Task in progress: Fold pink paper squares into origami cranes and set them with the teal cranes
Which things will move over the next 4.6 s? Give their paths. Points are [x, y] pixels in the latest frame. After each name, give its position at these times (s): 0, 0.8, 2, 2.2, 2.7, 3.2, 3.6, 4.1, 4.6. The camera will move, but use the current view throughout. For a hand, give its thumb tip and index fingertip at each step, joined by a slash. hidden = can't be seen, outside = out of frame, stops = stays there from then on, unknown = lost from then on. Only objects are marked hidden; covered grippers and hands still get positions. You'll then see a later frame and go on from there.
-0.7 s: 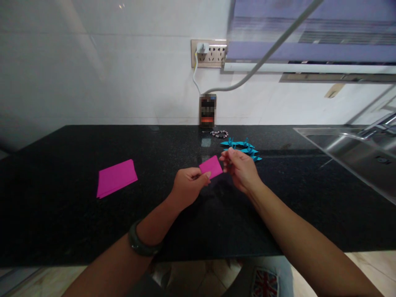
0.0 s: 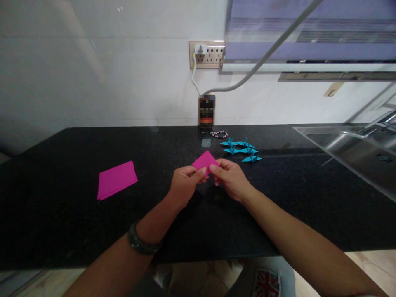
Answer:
folded pink paper: [205, 163] [203, 173] [202, 169] [203, 170] [205, 171] [207, 171] [207, 173] [204, 174] [202, 175]
left hand: [207, 170]/[208, 175] [201, 165]/[202, 164] [198, 162]/[198, 161] [199, 163]/[200, 163] [202, 165]/[205, 163] [203, 168]/[205, 163] [204, 167]/[208, 165] [202, 168]/[205, 165] [201, 165]/[206, 167]
right hand: [213, 165]/[211, 168] [212, 167]/[211, 173] [208, 172]/[213, 167] [209, 171]/[210, 167] [213, 168]/[208, 162] [215, 167]/[210, 164] [215, 168]/[210, 167] [212, 176]/[204, 173] [212, 180]/[204, 175]

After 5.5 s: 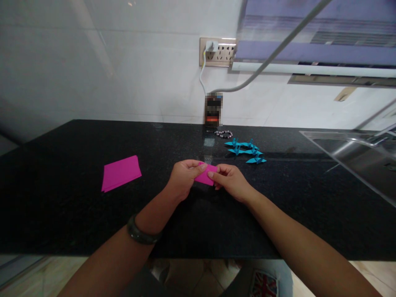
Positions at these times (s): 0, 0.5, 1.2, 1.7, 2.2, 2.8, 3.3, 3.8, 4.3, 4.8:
folded pink paper: [207, 174] [207, 173] [206, 175] [216, 174] [205, 165] [207, 167] [210, 169] [211, 173] [209, 175] [212, 176]
left hand: [207, 166]/[206, 166] [206, 160]/[208, 167] [205, 162]/[206, 170] [215, 175]/[214, 179] [206, 163]/[207, 170] [208, 165]/[211, 170] [211, 167]/[213, 172] [214, 177]/[214, 178] [209, 168]/[208, 159] [212, 169]/[211, 169]
right hand: [209, 174]/[213, 179] [211, 175]/[215, 180] [211, 175]/[211, 179] [217, 168]/[218, 174] [216, 170]/[218, 165] [216, 174]/[211, 172] [215, 171]/[213, 173] [214, 171]/[219, 151] [207, 178]/[208, 182] [208, 177]/[211, 184]

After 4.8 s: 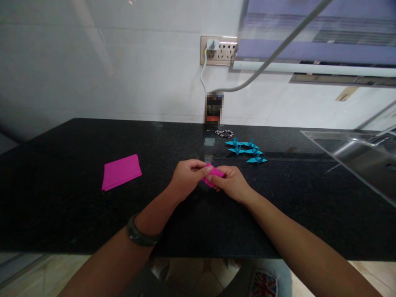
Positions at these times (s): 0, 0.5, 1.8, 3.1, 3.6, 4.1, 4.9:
left hand: [213, 169]/[212, 169] [210, 166]/[210, 170] [214, 171]/[212, 180] [217, 176]/[217, 183] [213, 166]/[213, 165] [207, 163]/[209, 163] [206, 164]/[208, 167]
right hand: [209, 176]/[212, 184] [207, 181]/[208, 184] [222, 161]/[221, 167] [219, 173]/[217, 171] [214, 173]/[214, 173] [216, 168]/[214, 165] [218, 177]/[208, 172]

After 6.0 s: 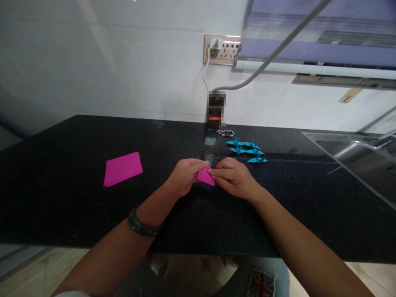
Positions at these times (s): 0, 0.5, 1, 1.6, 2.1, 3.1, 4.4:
left hand: [208, 164]/[210, 167] [210, 163]/[208, 163] [209, 162]/[208, 163] [208, 161]/[208, 161] [206, 159]/[209, 159] [213, 167]/[211, 168] [206, 158]/[213, 164]
right hand: [216, 178]/[208, 175] [211, 172]/[213, 173] [213, 172]/[215, 175] [212, 173]/[215, 175] [214, 171]/[216, 174] [212, 175]/[215, 177] [218, 165]/[217, 169]

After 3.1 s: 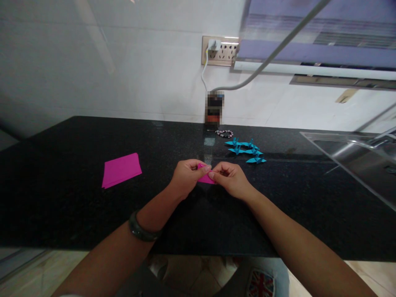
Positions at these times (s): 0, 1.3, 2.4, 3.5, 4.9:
folded pink paper: [207, 175] [211, 171] [212, 175] [211, 161] [213, 162]
left hand: [212, 168]/[209, 169] [205, 159]/[211, 165] [211, 167]/[215, 168] [208, 163]/[212, 159] [212, 165]/[214, 161]
right hand: [211, 175]/[214, 178] [216, 166]/[216, 170] [216, 169]/[211, 169] [217, 168]/[214, 166] [218, 166]/[217, 168]

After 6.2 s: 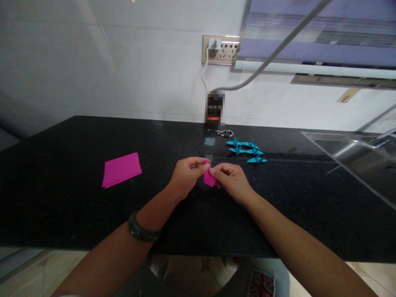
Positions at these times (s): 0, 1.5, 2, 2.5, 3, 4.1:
left hand: [211, 167]/[211, 162] [207, 164]/[211, 167] [207, 161]/[211, 166] [210, 166]/[209, 169] [210, 167]/[208, 171] [213, 172]/[213, 177]
right hand: [211, 171]/[211, 178] [211, 182]/[211, 190] [210, 179]/[212, 187] [206, 177]/[212, 187] [210, 172]/[212, 181] [219, 162]/[220, 168]

